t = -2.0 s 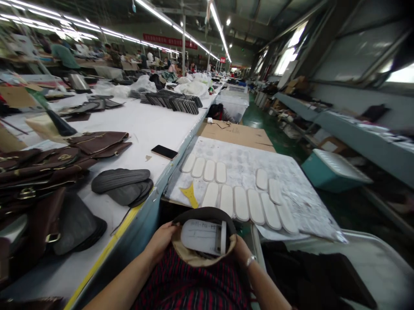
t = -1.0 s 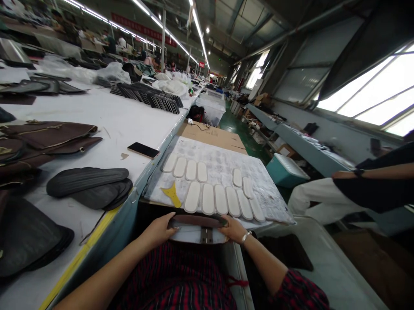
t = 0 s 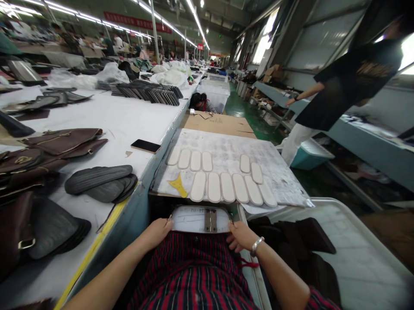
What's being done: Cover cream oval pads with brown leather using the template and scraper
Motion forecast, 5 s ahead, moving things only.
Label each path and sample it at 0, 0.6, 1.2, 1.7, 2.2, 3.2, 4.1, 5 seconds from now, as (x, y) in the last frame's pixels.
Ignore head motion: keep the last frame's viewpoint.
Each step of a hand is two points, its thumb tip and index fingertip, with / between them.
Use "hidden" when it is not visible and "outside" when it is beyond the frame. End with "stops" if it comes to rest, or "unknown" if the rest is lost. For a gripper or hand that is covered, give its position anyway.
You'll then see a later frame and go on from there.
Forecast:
brown leather cover: (201, 206) (200, 204) (201, 205) (199, 205) (201, 205) (197, 236) stops
left hand: (174, 221)/(172, 233) (183, 205)/(181, 213) (174, 215)/(169, 226) (182, 206)/(179, 210) (177, 217)/(168, 225) (180, 225)/(176, 226) (174, 216)/(170, 226) (179, 208)/(174, 213)
right hand: (229, 225)/(227, 236) (221, 206)/(222, 213) (231, 216)/(232, 225) (223, 208)/(222, 209) (225, 220)/(230, 229) (222, 230)/(226, 234) (230, 217)/(233, 228) (227, 215)/(232, 225)

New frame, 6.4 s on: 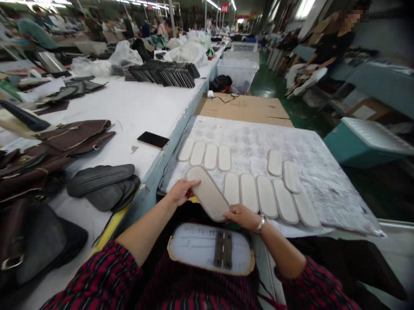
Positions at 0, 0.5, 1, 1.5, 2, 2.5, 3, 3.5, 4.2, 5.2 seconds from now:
brown leather cover: (210, 270) (210, 270) (173, 251) (172, 249) (208, 271) (208, 270) (210, 268) (175, 244) (172, 245) hidden
hinged oval plastic template: (211, 248) (211, 248) (207, 249) (202, 250) (198, 251) (208, 245) (210, 245) hidden hidden hidden
cream oval pad: (208, 194) (239, 237) (221, 266) (215, 258) (246, 249) (260, 223) (287, 229) (209, 260) stops
right hand: (223, 213)/(223, 218) (267, 248)/(258, 231) (246, 262)/(239, 249) (237, 252)/(236, 242) (271, 254)/(262, 239) (282, 243)/(276, 235) (305, 252)/(302, 251) (239, 257)/(235, 247) (236, 256)/(235, 243) (231, 253)/(233, 247)

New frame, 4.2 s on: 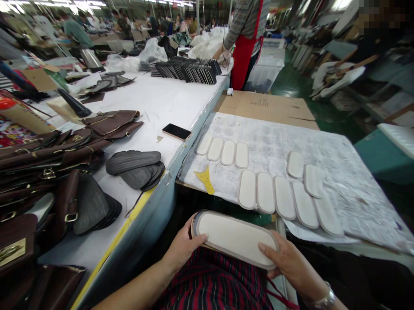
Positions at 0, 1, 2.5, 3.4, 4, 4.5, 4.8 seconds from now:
brown leather cover: (193, 226) hidden (227, 251) (227, 254) (227, 250) (233, 253) (231, 249)
cream oval pad: (235, 239) (233, 237) (227, 231) (228, 234) (227, 233) (233, 235) (229, 231)
left hand: (206, 233)/(202, 214) (208, 240)/(209, 216) (247, 255)/(263, 242) (250, 270)/(265, 248) (250, 286)/(264, 244) (197, 218)/(193, 222) (202, 219)/(194, 218)
right hand: (258, 243)/(255, 233) (252, 239)/(253, 236) (281, 242)/(277, 252) (276, 246)/(269, 253) (266, 244)/(273, 256) (268, 242)/(268, 254) (264, 240)/(267, 256)

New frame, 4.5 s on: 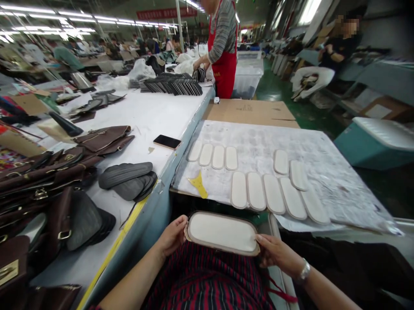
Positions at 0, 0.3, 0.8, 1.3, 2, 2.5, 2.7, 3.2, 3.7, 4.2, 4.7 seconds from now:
brown leather cover: (221, 250) (217, 248) (217, 251) (220, 259) (221, 259) (222, 262) (222, 262) (220, 251) (222, 251) (219, 249) (209, 246)
cream oval pad: (222, 233) (217, 231) (217, 235) (220, 243) (221, 242) (223, 244) (223, 245) (219, 233) (218, 230) (219, 231) (210, 227)
left hand: (187, 221)/(185, 226) (192, 222)/(185, 222) (221, 219)/(230, 210) (231, 229)/(241, 226) (201, 222)/(211, 216) (199, 225)/(205, 218) (199, 223)/(202, 220) (221, 280)/(226, 252) (221, 257)/(228, 250) (220, 247)/(225, 228) (195, 249)/(184, 214)
right hand: (254, 235)/(256, 248) (250, 235)/(256, 249) (248, 209)/(237, 216) unknown

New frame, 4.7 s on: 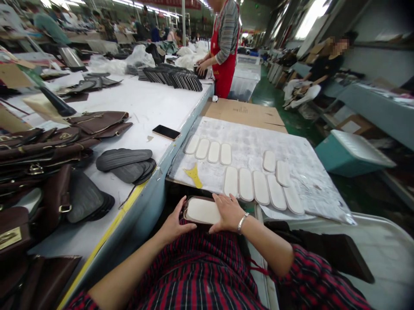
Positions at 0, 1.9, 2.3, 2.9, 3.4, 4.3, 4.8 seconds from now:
brown leather cover: (204, 226) (217, 231) (209, 226) (209, 226) (208, 225) (203, 226) (207, 223)
cream oval pad: (206, 211) (221, 216) (212, 213) (212, 213) (212, 213) (205, 213) (209, 213)
yellow plastic scraper: (194, 176) (194, 176) (194, 176) (200, 172) (263, 219) (246, 222) (252, 234)
left hand: (194, 224)/(184, 196) (210, 217)/(211, 196) (188, 191)/(192, 175) (194, 171)/(200, 169) (257, 261)/(261, 249) (235, 240)/(240, 207) (234, 242)/(240, 199)
right hand: (210, 232)/(212, 195) (225, 234)/(217, 253) unknown

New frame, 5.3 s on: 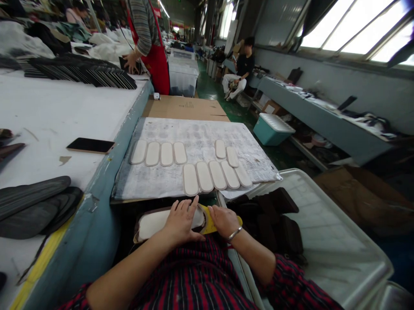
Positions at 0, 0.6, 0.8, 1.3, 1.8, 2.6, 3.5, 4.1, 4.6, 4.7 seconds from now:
brown leather cover: (169, 239) (167, 236) (181, 231) (179, 236) (184, 238) (183, 239) (179, 235) (183, 236) (186, 233) (184, 232)
cream oval pad: (171, 223) (168, 222) (177, 218) (179, 222) (184, 225) (183, 225) (179, 219) (182, 220) (184, 218) (182, 217)
yellow plastic scraper: (213, 220) (211, 214) (213, 217) (193, 208) (154, 205) (178, 206) (132, 288) (122, 280) (144, 273) (144, 273)
left hand: (202, 240)/(198, 198) (200, 234)/(198, 195) (182, 228)/(173, 195) (142, 227)/(143, 220) (118, 218)/(149, 210) (131, 220)/(147, 213) (109, 227)/(139, 216) (137, 207)/(158, 211) (163, 212)/(157, 217) (161, 210)/(157, 216)
right hand: (210, 208)/(213, 215) (203, 204)/(206, 209) (212, 206)/(214, 210) (186, 196)/(193, 203) (137, 207)/(152, 205) (162, 203)/(173, 206) (125, 268)/(137, 266) (124, 260)/(133, 263) (143, 253)/(143, 257) (145, 254)/(146, 259)

